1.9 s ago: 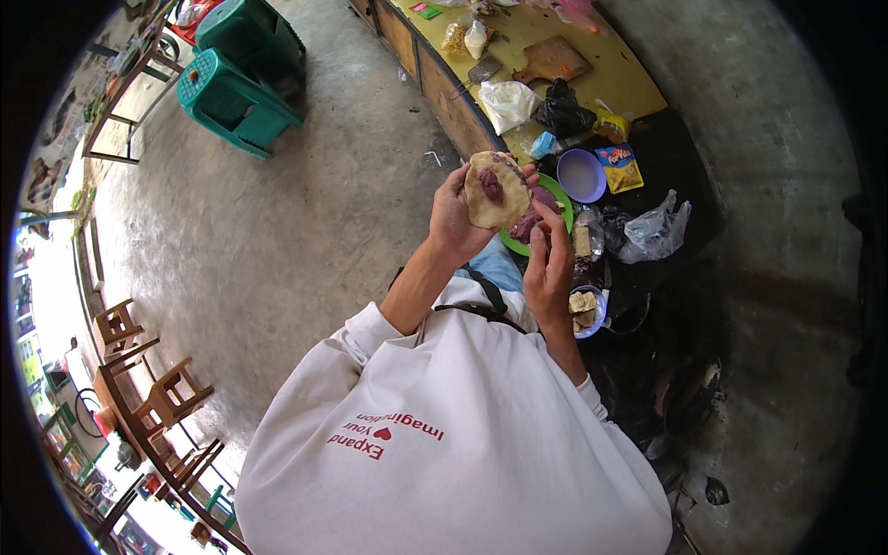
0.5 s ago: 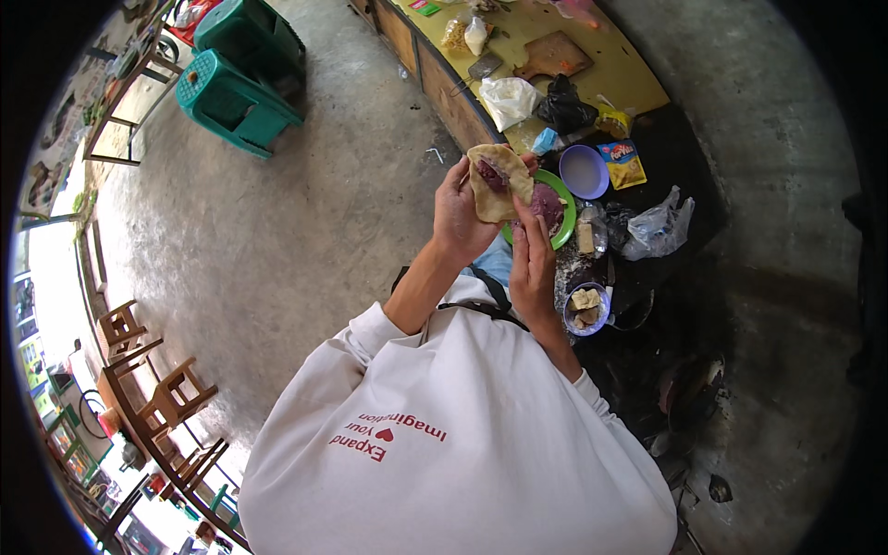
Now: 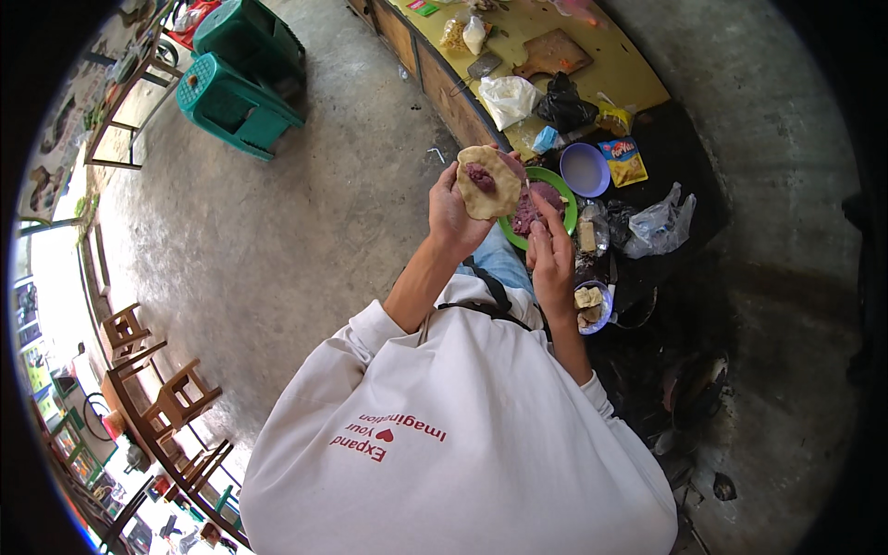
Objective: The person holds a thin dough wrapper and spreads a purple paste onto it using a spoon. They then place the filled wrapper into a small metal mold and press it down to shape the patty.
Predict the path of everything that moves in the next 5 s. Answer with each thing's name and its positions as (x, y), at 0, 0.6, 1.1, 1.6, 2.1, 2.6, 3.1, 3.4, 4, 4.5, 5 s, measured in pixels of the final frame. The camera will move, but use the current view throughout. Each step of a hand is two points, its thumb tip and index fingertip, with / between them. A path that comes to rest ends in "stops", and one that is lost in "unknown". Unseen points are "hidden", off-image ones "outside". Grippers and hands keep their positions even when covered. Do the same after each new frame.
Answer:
round dough wrapper with purple filling: (487, 182) (489, 182) (491, 182) (492, 188) (491, 189) (492, 193) (483, 191) (471, 194) stops
metal spoon: (523, 182) (526, 192) (497, 202) (511, 202) (505, 199) (499, 204) (560, 213) (550, 231) (542, 237) (531, 236) (549, 220)
left hand: (463, 163)/(497, 147) (470, 160)/(506, 148) (471, 158)/(507, 149) (474, 164)/(512, 155) (472, 164)/(507, 156) (472, 169)/(505, 161) (458, 170)/(493, 159) (444, 175)/(480, 163) (446, 180)/(479, 168) (447, 175)/(481, 164) (446, 172)/(483, 161)
right hand: (536, 225)/(529, 197) (535, 222)/(526, 208) (519, 226)/(513, 214) (528, 228)/(521, 220) (517, 220)/(512, 217) (515, 228)/(510, 229) (560, 221)/(559, 218) (538, 248)/(538, 239) (534, 252)/(534, 241) (536, 241)/(533, 235) (553, 233)/(547, 219)

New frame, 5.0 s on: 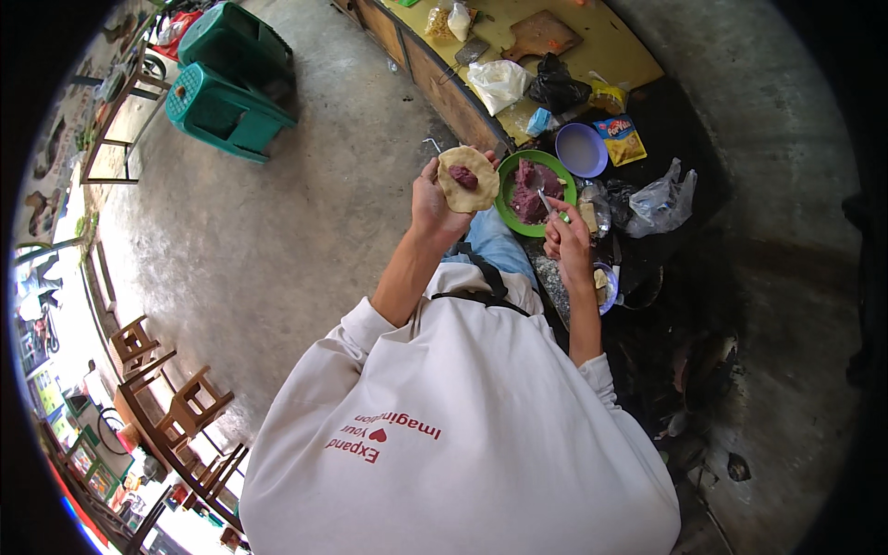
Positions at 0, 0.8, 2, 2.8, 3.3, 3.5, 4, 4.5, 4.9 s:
metal spoon: (547, 203) (500, 183) (505, 178) (491, 188) (493, 185) (487, 194) (497, 187) (492, 201) (489, 205)
left hand: (438, 160)/(475, 147) (454, 159)/(489, 140) (454, 155)/(489, 140) (446, 154)/(486, 146) (430, 152)/(466, 133) (428, 153)/(460, 130) (439, 150)/(471, 127) (449, 150)/(487, 133) (448, 151)/(487, 136)
right hand: (552, 216)/(545, 202) (520, 220)/(516, 194) (517, 214)/(508, 194) (506, 221)/(496, 204) (510, 220)/(502, 199) (501, 225)/(495, 204) (513, 221)/(504, 204) (515, 222)/(508, 212) (512, 223)/(505, 213)

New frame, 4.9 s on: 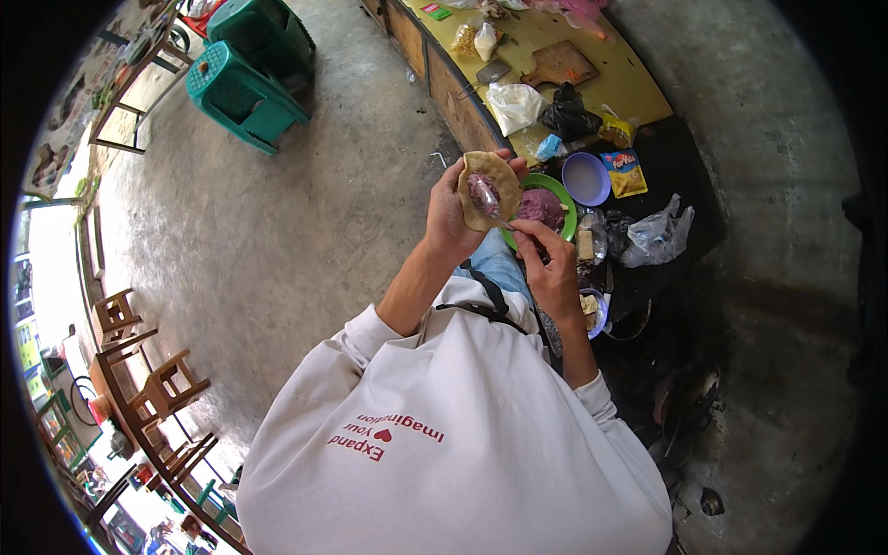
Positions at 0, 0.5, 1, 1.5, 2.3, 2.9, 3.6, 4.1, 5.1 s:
round dough wrapper with purple filling: (487, 190) (490, 196) (487, 194) (489, 196) (479, 190) (481, 188) (484, 189) (487, 191) (437, 182)
metal spoon: (498, 218) (505, 221) (501, 222) (510, 211) (515, 211) (505, 195) (497, 204) (516, 195) (576, 210)
left hand: (465, 161)/(504, 152) (470, 166)/(509, 163) (468, 166)/(507, 159) (469, 166)/(509, 160) (461, 160)/(506, 157) (456, 163)/(493, 150) (458, 160)/(498, 149) (467, 160)/(505, 153) (415, 159)/(444, 142)
right hand: (518, 237)/(513, 227) (517, 236)/(513, 231) (513, 239)/(509, 232) (521, 235)/(517, 228) (533, 229)/(531, 226) (515, 224)/(514, 204) (514, 232)/(510, 213) (529, 223)/(524, 208) (571, 229)/(570, 225)

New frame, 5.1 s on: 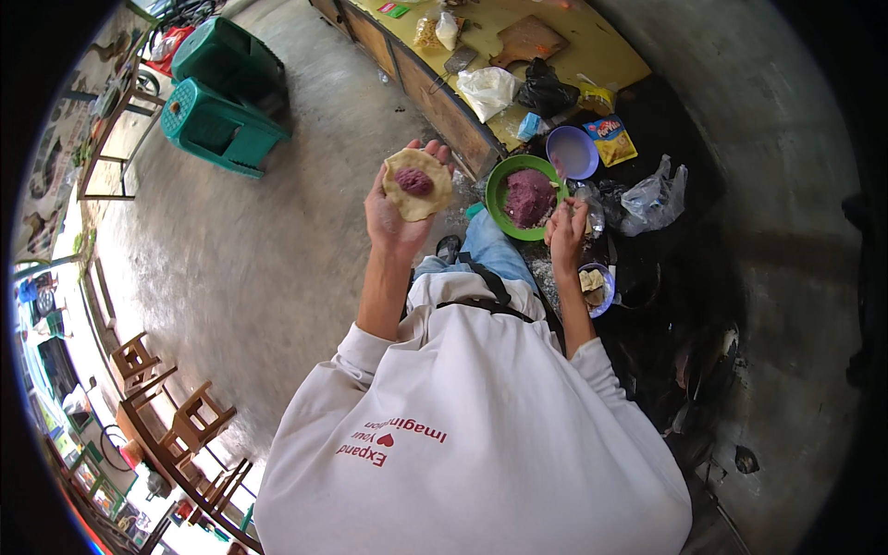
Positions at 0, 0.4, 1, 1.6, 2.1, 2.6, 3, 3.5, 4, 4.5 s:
round dough wrapper with purple filling: (416, 183) (405, 215) (402, 210) (419, 217) (418, 205) (458, 196) (481, 205) (502, 240) (543, 221) (547, 216)
metal spoon: (565, 187) (530, 198) (507, 220) stops
left hand: (390, 164)/(416, 142) (381, 196)/(407, 176) (377, 192)/(406, 174) (392, 196)/(425, 180) (394, 191)/(425, 173) (431, 182)/(461, 171) (454, 186)/(482, 183) (489, 217)/(507, 222) (540, 207)/(540, 205) (533, 207)/(533, 209)
right hand: (563, 207)/(561, 202) (533, 213)/(536, 208) (607, 221)/(597, 201) unknown

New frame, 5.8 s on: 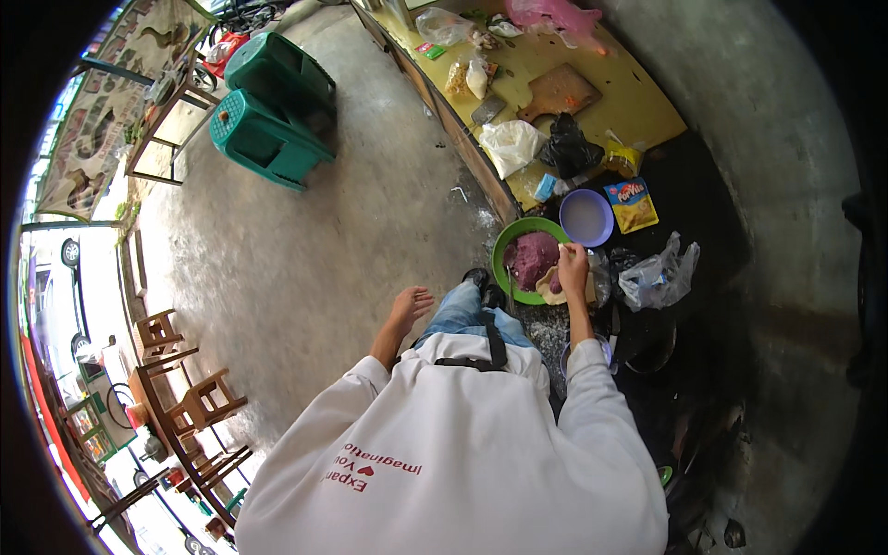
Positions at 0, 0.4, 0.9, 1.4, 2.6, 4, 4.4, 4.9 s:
small metal grater: (488, 111) (488, 111) (488, 111) (468, 137) (552, 289) stops
small block of cheese: (590, 287) (590, 287) (590, 287) (590, 287) (562, 282) (560, 286) (570, 279) (571, 274)
left hand: (417, 288)/(426, 290) (460, 181)/(451, 179) (477, 143)/(467, 145) (441, 158)/(451, 161) (535, 302)/(524, 310) (538, 298)/(528, 300) (543, 298)/(535, 300) (542, 294)/(534, 294)
right hand: (564, 246)/(565, 246) (571, 304)/(569, 299) (561, 343)/(564, 336) (567, 308)/(570, 302) (561, 280)/(564, 276) (560, 286)/(565, 282) (570, 282)/(574, 279) (572, 274)/(576, 271)

